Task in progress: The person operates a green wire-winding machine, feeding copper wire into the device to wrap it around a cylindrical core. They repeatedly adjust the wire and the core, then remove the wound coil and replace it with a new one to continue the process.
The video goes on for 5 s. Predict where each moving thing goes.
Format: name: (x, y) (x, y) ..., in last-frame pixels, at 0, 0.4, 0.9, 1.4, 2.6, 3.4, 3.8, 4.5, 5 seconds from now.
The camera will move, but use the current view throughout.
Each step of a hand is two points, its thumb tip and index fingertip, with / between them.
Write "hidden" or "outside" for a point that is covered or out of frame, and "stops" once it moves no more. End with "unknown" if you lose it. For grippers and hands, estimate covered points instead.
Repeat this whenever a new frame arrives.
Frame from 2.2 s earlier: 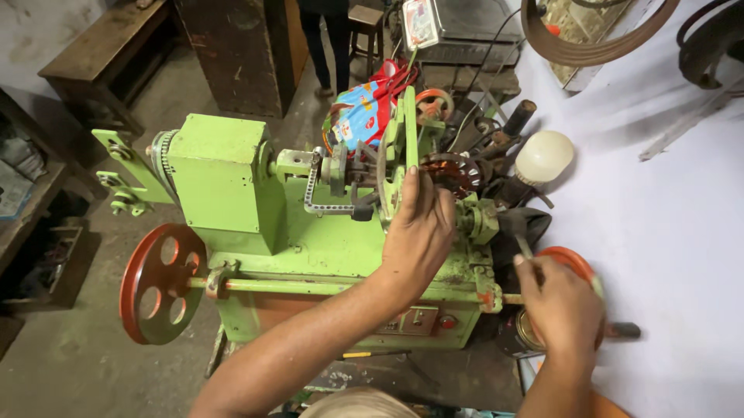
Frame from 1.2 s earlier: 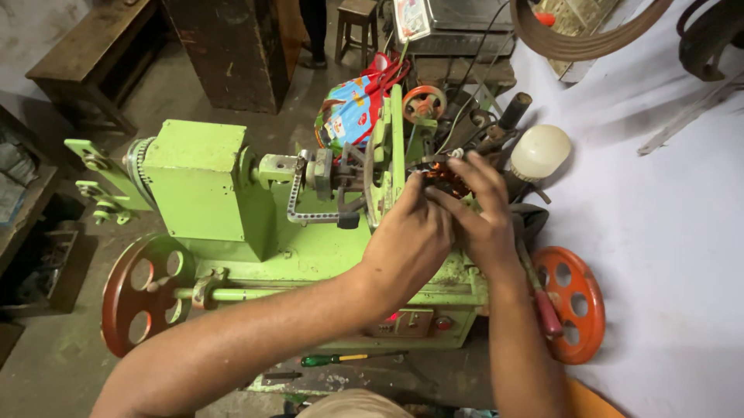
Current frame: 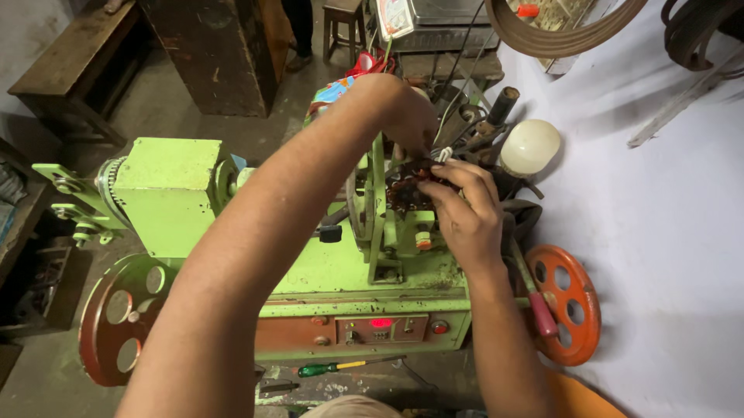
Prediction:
round stator core with copper windings: (416, 186) (419, 184) (432, 186) (433, 182) (416, 185) (410, 187) stops
metal lever with red handle: (532, 290) (532, 290) (532, 290) (537, 266) (516, 195) (509, 197) stops
left hand: (421, 160)/(415, 158) (421, 147)/(444, 155) (434, 150)/(444, 135) (416, 161)/(434, 145) (393, 173)/(393, 161) (320, 353)/(318, 336) (307, 353)/(305, 337) (308, 346)/(300, 333) (297, 310)/(279, 311)
right hand: (435, 189)/(426, 182) (420, 208)/(421, 205) (436, 230)/(445, 215) (543, 293)/(533, 288) (479, 113)/(499, 128) (391, 135)/(377, 134) (411, 161)/(381, 159) (403, 155)/(378, 152) (405, 157)/(377, 154)

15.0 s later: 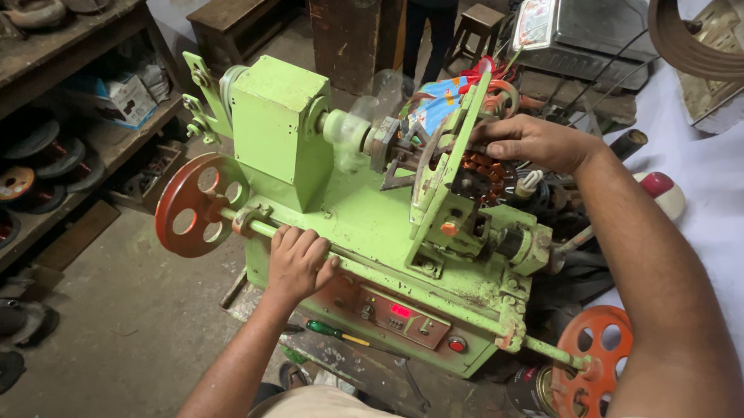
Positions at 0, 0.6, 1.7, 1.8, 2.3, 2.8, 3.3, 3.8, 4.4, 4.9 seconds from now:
rotating metal winding arm: (353, 137) (353, 137) (353, 137) (353, 137) (353, 137) (353, 137) (353, 137) (353, 137) (350, 155) (380, 91)
left hand: (337, 256)/(320, 251) (336, 256)/(321, 250) (336, 256)/(320, 251) (336, 254)/(320, 250) (336, 249)/(316, 258) (329, 248)/(314, 249) (325, 159)/(318, 131) (348, 247)/(344, 204) (388, 111)/(416, 78) (437, 105)/(426, 97)
right hand: (489, 153)/(463, 142) (489, 153)/(462, 143) (493, 154)/(467, 140) (493, 156)/(471, 138) (504, 127)/(503, 118) (539, 141)/(548, 128) (532, 147)/(537, 127) (525, 141)/(533, 127) (515, 150)/(497, 145) (502, 145)/(508, 150)

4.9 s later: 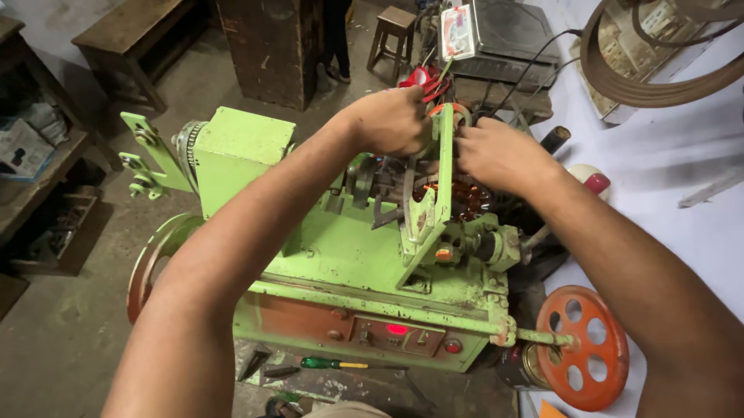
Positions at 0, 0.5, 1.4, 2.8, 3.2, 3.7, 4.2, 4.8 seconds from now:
round stator core with copper windings: (465, 197) (465, 197) (483, 202) (471, 199) (468, 200) (482, 204) (478, 205) (469, 205)
metal lever with red handle: (543, 233) (543, 233) (546, 290) (564, 339) (564, 339) (552, 297) (568, 304) (611, 271)
left hand: (414, 136)/(403, 130) (489, 130)/(487, 126) (451, 161)/(461, 165) (454, 177)/(467, 175) (456, 176)/(468, 173) (499, 178)/(510, 177) (503, 191)/(497, 157) (500, 188)/(485, 161)
right hand: (476, 164)/(481, 168) (472, 168)/(462, 171) (519, 319)/(550, 290) (478, 194)/(489, 186) (480, 199)/(487, 194) (540, 290)/(555, 280) (559, 321)/(552, 314) (578, 240)/(581, 258)

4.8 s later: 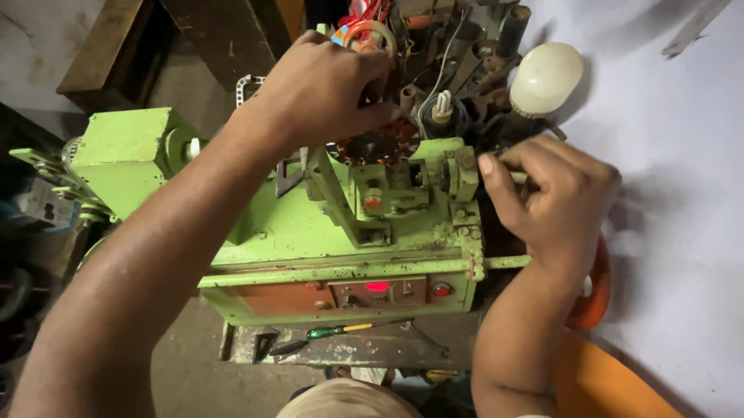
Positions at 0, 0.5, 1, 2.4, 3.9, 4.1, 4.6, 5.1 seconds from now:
round stator core with copper windings: (374, 142) (377, 140) (373, 137) (385, 129) stops
metal lever with red handle: (520, 178) (505, 154) (498, 145) stops
left hand: (392, 112)/(369, 83) (386, 114)/(372, 78) (382, 114)/(383, 63) (320, 287)/(308, 258) (259, 255)/(256, 265) stops
right hand: (486, 149)/(506, 168) (476, 68)/(495, 83) (455, 63)/(478, 70) (411, 91)/(380, 12) (411, 92)/(380, 21) stops

